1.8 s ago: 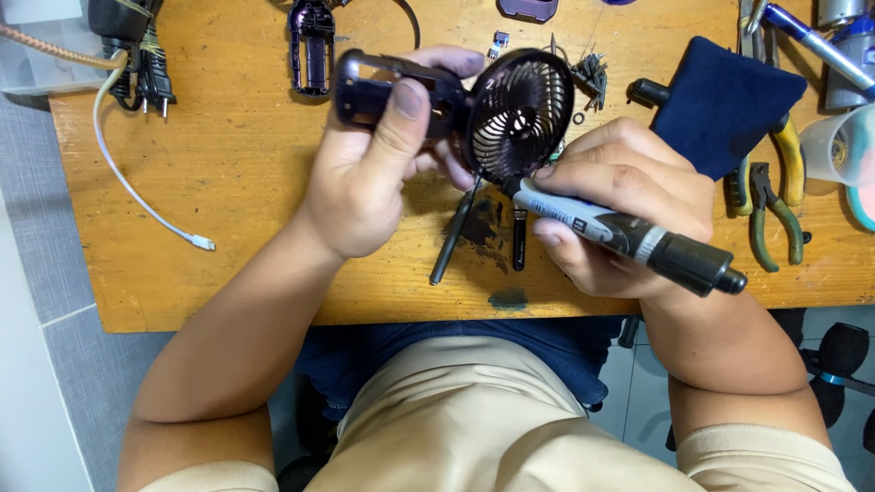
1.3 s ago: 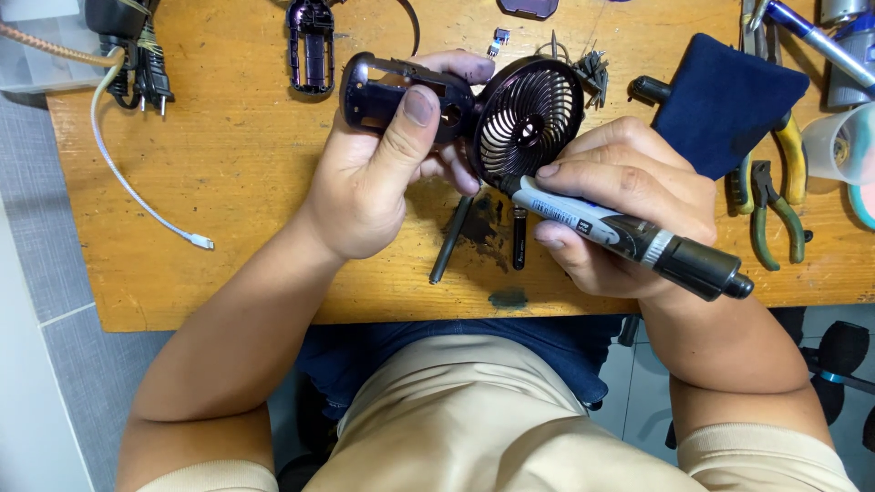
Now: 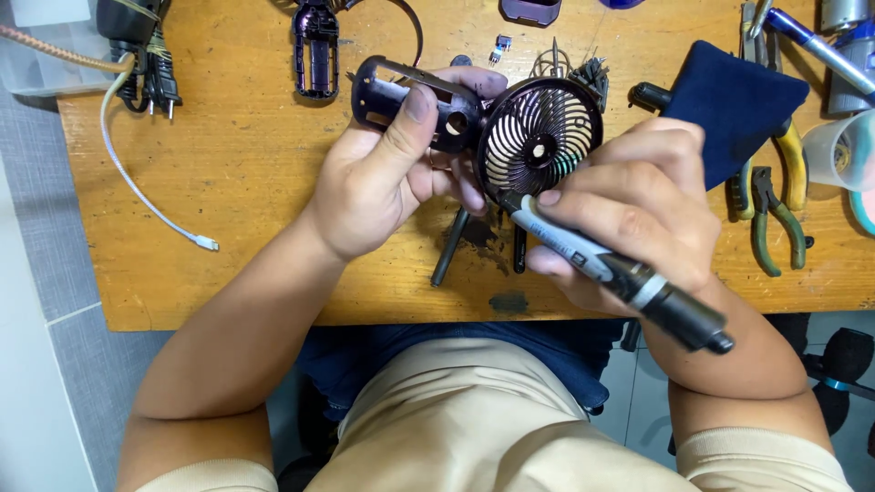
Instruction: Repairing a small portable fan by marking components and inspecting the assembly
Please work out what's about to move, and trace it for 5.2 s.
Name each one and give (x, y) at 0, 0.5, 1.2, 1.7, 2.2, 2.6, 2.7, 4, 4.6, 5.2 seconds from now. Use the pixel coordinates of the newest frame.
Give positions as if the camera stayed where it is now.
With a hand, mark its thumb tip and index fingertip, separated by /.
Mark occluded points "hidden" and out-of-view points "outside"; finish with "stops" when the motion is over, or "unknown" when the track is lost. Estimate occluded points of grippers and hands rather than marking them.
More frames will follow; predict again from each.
dark purple fan housing with grille and handle: (489, 130) (482, 131) (488, 140) (497, 149) (490, 167) (490, 167) (491, 168) (491, 178) (490, 173) (469, 131)
black marker with gray-blue barcode label: (615, 272) (609, 266) (625, 271) (632, 256) (629, 276) (642, 260) (652, 253) (652, 268) (642, 263) (684, 170)
left hand: (427, 102)/(495, 90) (455, 134)/(492, 89) (457, 136)/(500, 102) (471, 151)/(507, 114) (473, 154)/(509, 130) (476, 157)/(508, 134) (476, 158)/(509, 135) (474, 159)/(512, 146) (470, 148)/(507, 137) (394, 78)/(468, 78)
right hand: (528, 261)/(541, 199) (529, 257)/(535, 188) (537, 263)/(544, 199) (544, 249)/(563, 176) (544, 266)/(547, 200) (554, 246)/(566, 183) (564, 233)/(580, 172) (562, 259)/(569, 189) (550, 256)/(561, 187) (558, 243)/(676, 135)

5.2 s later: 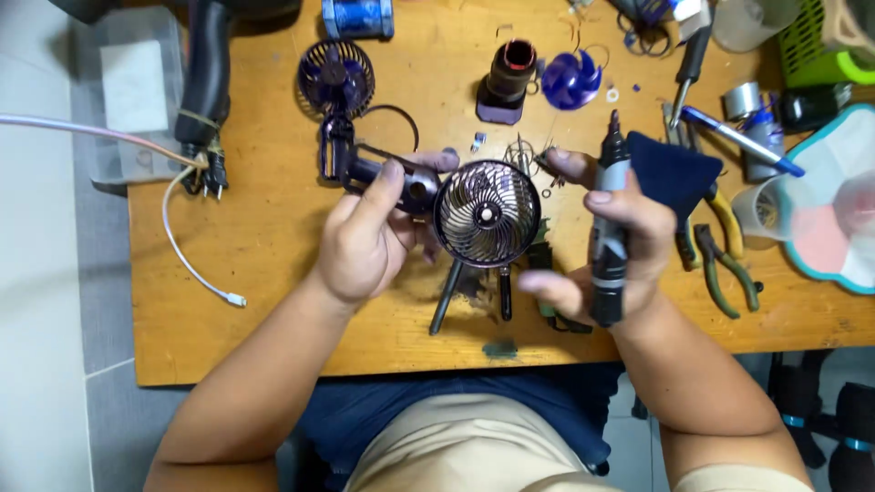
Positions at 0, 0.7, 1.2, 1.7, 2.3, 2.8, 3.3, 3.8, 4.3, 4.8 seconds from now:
dark purple fan housing with grille and handle: (454, 202) (468, 216) (483, 219) (495, 221) (408, 129) (404, 128) (437, 159) (387, 127) (416, 142) (451, 167)
black marker with gray-blue barcode label: (610, 225) (587, 237) (621, 222) (639, 186) (630, 129) (639, 126) (561, 213) (593, 252) (571, 268) (622, 261)
small black marker cap: hidden hidden hidden hidden hidden hidden (488, 223) (462, 198) (480, 221) (505, 229)
left hand: (396, 167)/(452, 164) (416, 173)/(470, 173) (410, 181)/(450, 158) (443, 262)/(464, 238) (436, 218)/(450, 230) (432, 214)/(452, 200) (479, 240)/(479, 206) (449, 195)/(452, 180) (467, 215)/(474, 203) (485, 240)/(486, 234)
right hand: (527, 286)/(597, 201) (492, 304)/(573, 220) (523, 300)/(611, 205) (553, 275)/(627, 161) (615, 165)/(603, 124) (616, 168)/(612, 117) (498, 250)/(545, 214) (585, 281)/(561, 205) (553, 291)/(517, 225) (579, 268)/(542, 232)

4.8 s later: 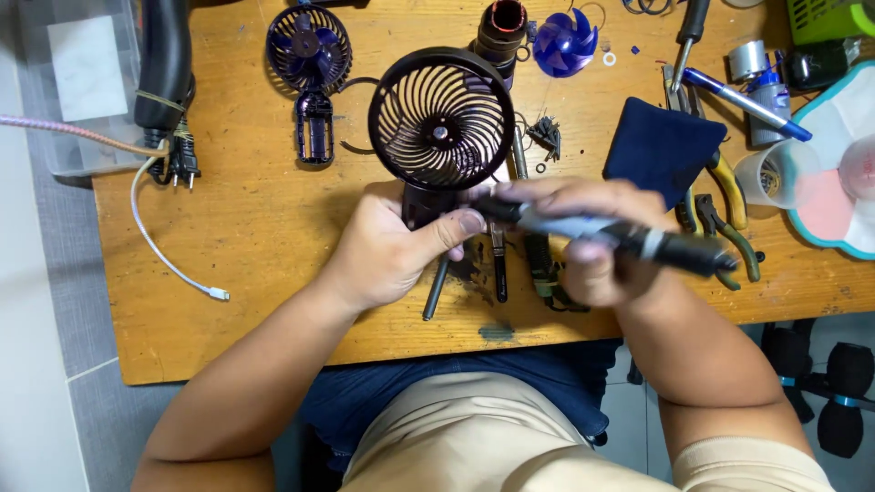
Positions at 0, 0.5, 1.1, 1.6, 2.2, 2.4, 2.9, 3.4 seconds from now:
dark purple fan housing with grille and handle: (439, 144) (414, 122) (416, 116) (403, 109) (413, 116) (422, 118) stops
black marker with gray-blue barcode label: (622, 238) (589, 172) (585, 185) (599, 156) (548, 180) (556, 200) (582, 187) (567, 200)
small black marker cap: (498, 209) hidden hidden hidden hidden hidden (577, 176) hidden
left hand: (477, 221)/(478, 214) (448, 200)/(463, 177) (431, 184)/(454, 159) (412, 170)/(437, 152) (417, 169)/(442, 156) (412, 169)/(438, 154) (393, 172)/(433, 139) (392, 175)/(418, 176)
right hand: (577, 248)/(537, 210) (562, 191)/(560, 178) (556, 194)/(547, 177) (592, 182)/(583, 146) (547, 194)/(545, 162) (550, 226)/(571, 146) (563, 227)/(592, 123) (546, 224)/(587, 113)

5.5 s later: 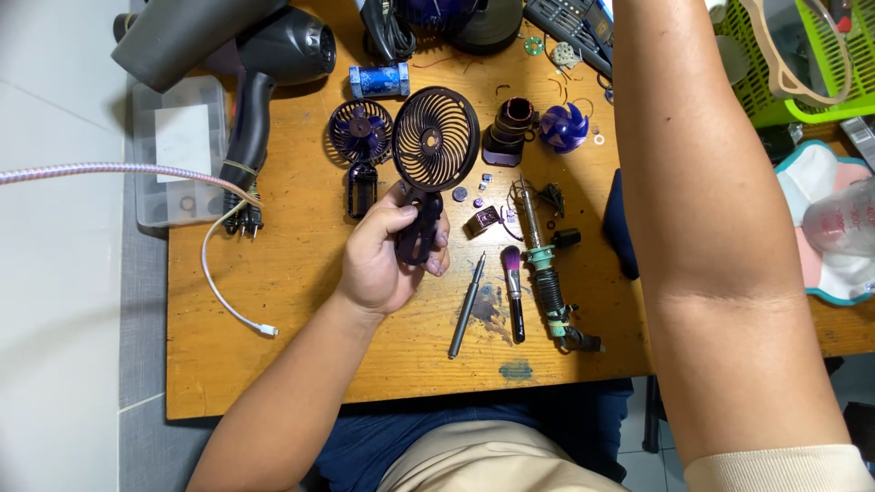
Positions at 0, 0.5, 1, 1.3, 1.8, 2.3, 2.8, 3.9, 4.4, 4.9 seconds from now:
dark purple fan housing with grille and handle: (431, 167) (435, 163) (444, 171) (441, 170) (446, 163) (470, 172) (466, 176) (464, 185) (473, 180) (447, 156)
black marker with silver neck and yellow sticker: hidden hidden hidden (596, 169) (572, 219) (657, 229) (605, 247) (551, 258) (614, 237) (611, 228)
left hand: (414, 212)/(436, 191) (416, 209)/(438, 187) (424, 214)/(431, 199) (420, 220)/(427, 207) (429, 215)/(438, 204) (462, 232)/(476, 214) (473, 241)/(477, 218) (474, 233)/(474, 219) (465, 225)/(479, 217) (463, 221)/(418, 192)

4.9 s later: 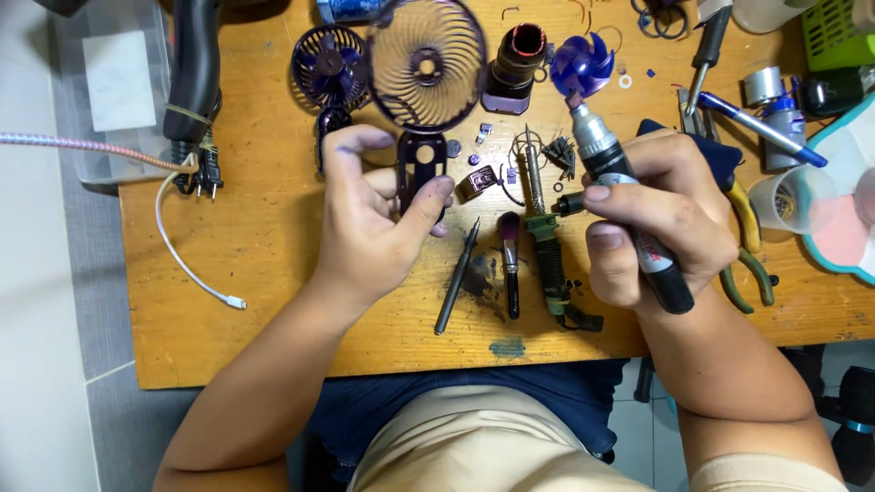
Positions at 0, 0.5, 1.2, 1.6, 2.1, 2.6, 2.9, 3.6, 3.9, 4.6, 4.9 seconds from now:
dark purple fan housing with grille and handle: (427, 102) (434, 123) (453, 138) (463, 143) (466, 148) stops
black marker with silver neck and yellow sticker: (629, 205) (606, 230) (571, 234) (560, 234) (557, 236) (559, 239) (563, 240) (574, 236) (577, 235) (565, 247) (570, 241)
left hand: (445, 186)/(391, 149) (461, 241)/(446, 199) (446, 253)/(431, 190) (456, 259)/(445, 196) (459, 264)/(450, 200) (465, 265)/(457, 200) (466, 263)/(459, 201) (462, 262)/(454, 201) (455, 259)/(449, 200) stops
right hand: (607, 224)/(590, 194) (596, 270)/(568, 226) (531, 233)/(569, 194) (518, 233)/(555, 201) (515, 228)/(547, 203) (516, 225)/(545, 204) (521, 224)/(550, 204) (533, 218)/(565, 198) (536, 217)/(566, 195) (524, 235)/(555, 208) (526, 228)/(559, 205)

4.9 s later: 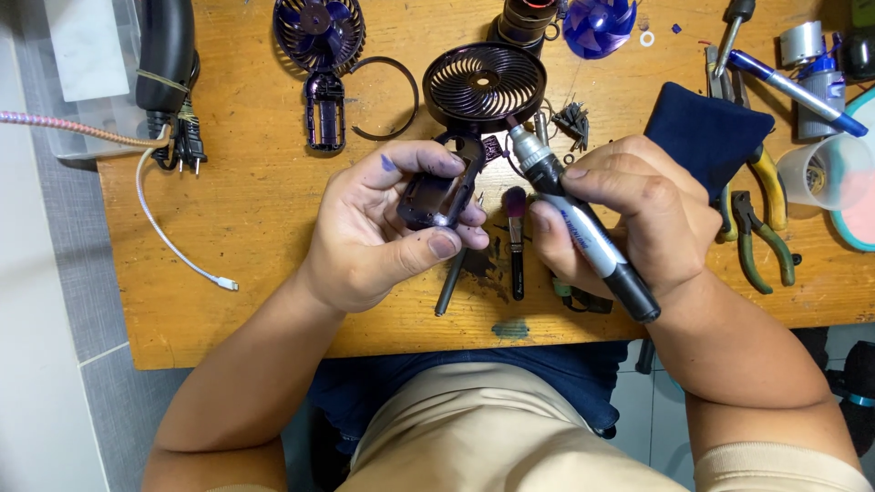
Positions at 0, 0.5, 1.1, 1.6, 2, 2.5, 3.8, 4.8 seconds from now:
dark purple fan housing with grille and handle: (470, 119) (464, 116) (459, 113) (453, 116) (450, 101) (468, 114) (460, 112) (465, 119)
black marker with silver neck and yellow sticker: (584, 221) (603, 206) (625, 197) (636, 191) (636, 205) (579, 219) (641, 216) (627, 206)
left hand: (454, 242)/(451, 175) (436, 237)/(440, 167) (405, 229)/(420, 160) (373, 225)/(402, 157) (403, 213)/(413, 144) (441, 238)/(438, 170) (411, 224)/(425, 153) (419, 236)/(427, 169)
right hand: (534, 206)/(572, 181) (564, 183)/(600, 157) (586, 172)/(622, 149) (596, 169)/(631, 142) (598, 191)/(637, 157) (531, 205)/(563, 175) (597, 190)/(630, 169) (584, 177)/(621, 153)

